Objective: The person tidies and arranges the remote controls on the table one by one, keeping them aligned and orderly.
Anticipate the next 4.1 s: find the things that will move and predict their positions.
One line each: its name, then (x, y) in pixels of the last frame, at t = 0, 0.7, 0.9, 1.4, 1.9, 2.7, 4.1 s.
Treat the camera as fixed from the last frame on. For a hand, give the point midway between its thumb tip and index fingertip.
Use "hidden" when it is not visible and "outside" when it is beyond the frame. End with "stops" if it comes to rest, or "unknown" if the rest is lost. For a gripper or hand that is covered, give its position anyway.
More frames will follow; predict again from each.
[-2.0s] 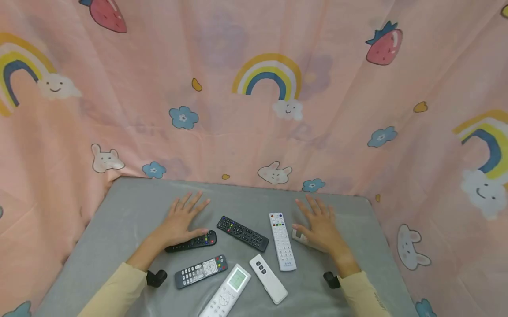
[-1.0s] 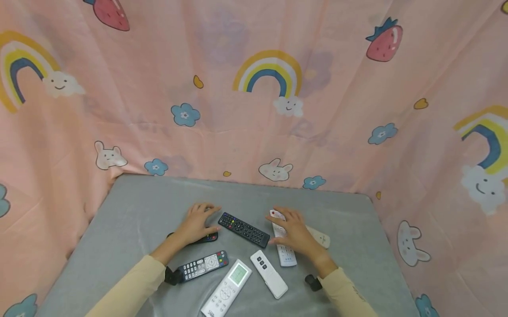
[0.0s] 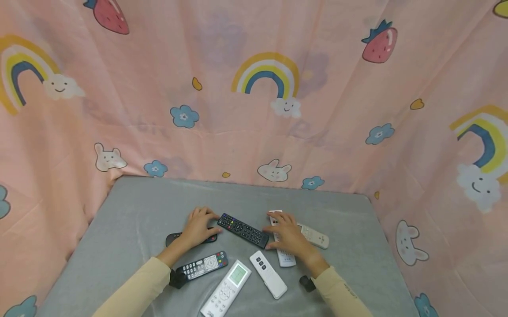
long black remote with squared ends: (244, 231) (244, 231) (244, 229) (240, 222) (233, 218) (218, 208) (204, 202)
left hand: (229, 223) (230, 223) (231, 221) (230, 210) (225, 203) (214, 189) (208, 183)
right hand: (271, 238) (271, 239) (271, 238) (266, 234) (256, 231) (234, 222) (214, 216)

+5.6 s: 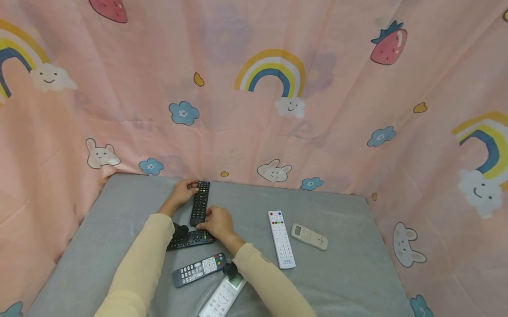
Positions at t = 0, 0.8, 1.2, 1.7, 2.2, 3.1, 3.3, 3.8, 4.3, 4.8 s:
black remote with rounded ends: (190, 240) (190, 240) (190, 240) (190, 240) (189, 239) (196, 231) (202, 228) (212, 223) (219, 222) (220, 217)
left hand: (206, 183) (204, 183) (198, 188) (183, 232) (177, 242) (184, 235) (189, 234) (203, 235) (216, 234) (219, 230)
right hand: (210, 219) (212, 219) (219, 222) (220, 232) (219, 234) (226, 224) (231, 219) (240, 209) (243, 204) (240, 197)

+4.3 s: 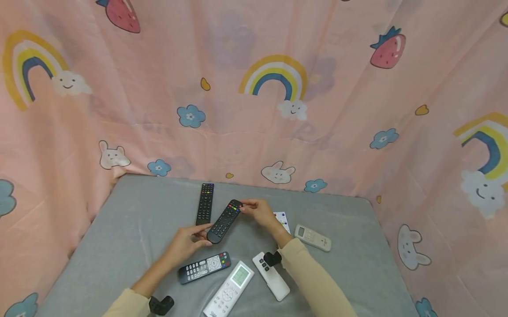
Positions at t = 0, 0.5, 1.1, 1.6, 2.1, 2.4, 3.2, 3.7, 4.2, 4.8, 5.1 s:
black remote with rounded ends: (224, 221) (225, 216) (224, 208) stops
left hand: (220, 233) (224, 229) (226, 221) (227, 217) (226, 218) (226, 217) (226, 217) (226, 215) (221, 223) (207, 252) (203, 263)
right hand: (247, 205) (244, 197) (240, 188) (236, 187) (236, 188) (235, 188) (235, 190) (237, 189) (237, 198) (231, 233) (234, 249)

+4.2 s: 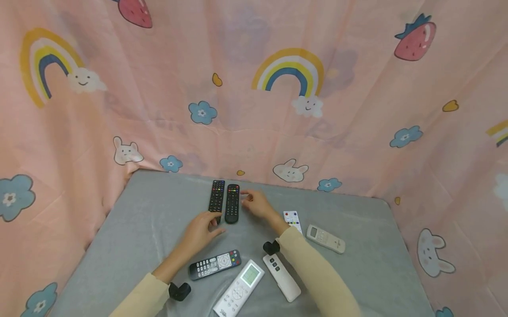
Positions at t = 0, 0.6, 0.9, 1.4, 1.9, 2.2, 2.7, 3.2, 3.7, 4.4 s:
dark remote with white buttons: (215, 265) (215, 265) (215, 265) (215, 264) (215, 265) (216, 264) (221, 242) (229, 234) (240, 227) (246, 222)
left hand: (232, 221) (218, 250) (213, 261) (207, 271) (206, 272) (207, 270) (211, 251) (221, 244) (236, 238) (245, 232)
right hand: (248, 196) (242, 231) (244, 248) (245, 255) (244, 255) (244, 254) (251, 232) (257, 220) (264, 210) (266, 204)

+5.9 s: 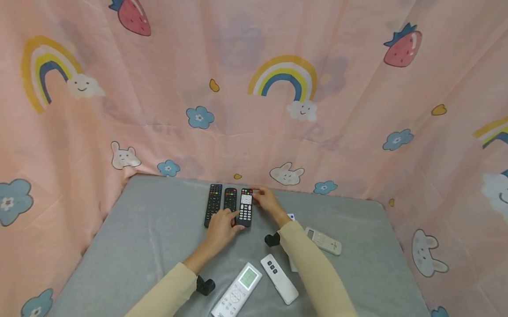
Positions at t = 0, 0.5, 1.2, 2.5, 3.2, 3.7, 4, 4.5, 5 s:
small white remote with few buttons: (279, 279) (279, 279) (279, 279) (279, 279) (279, 279) (281, 279) (280, 279) (281, 269) (270, 245)
left hand: (250, 218) (250, 218) (250, 219) (276, 249) (279, 260) (278, 261) (278, 261) (278, 248) (270, 227)
right hand: (259, 191) (258, 191) (257, 193) (283, 222) (301, 280) (299, 292) (299, 292) (298, 282) (283, 258)

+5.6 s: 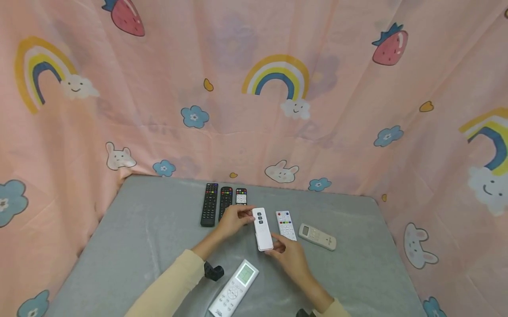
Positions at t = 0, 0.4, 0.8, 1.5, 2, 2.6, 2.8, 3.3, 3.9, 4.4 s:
small white remote with few buttons: (263, 229) (262, 218) (260, 211) (258, 207) stops
left hand: (263, 212) (262, 202) (262, 196) (261, 195) (260, 195) (260, 193) (263, 189) (278, 206) (291, 215) (288, 213)
right hand: (275, 242) (274, 231) (270, 223) (268, 219) (267, 219) (269, 217) (275, 206) (291, 222) (308, 249) (305, 255)

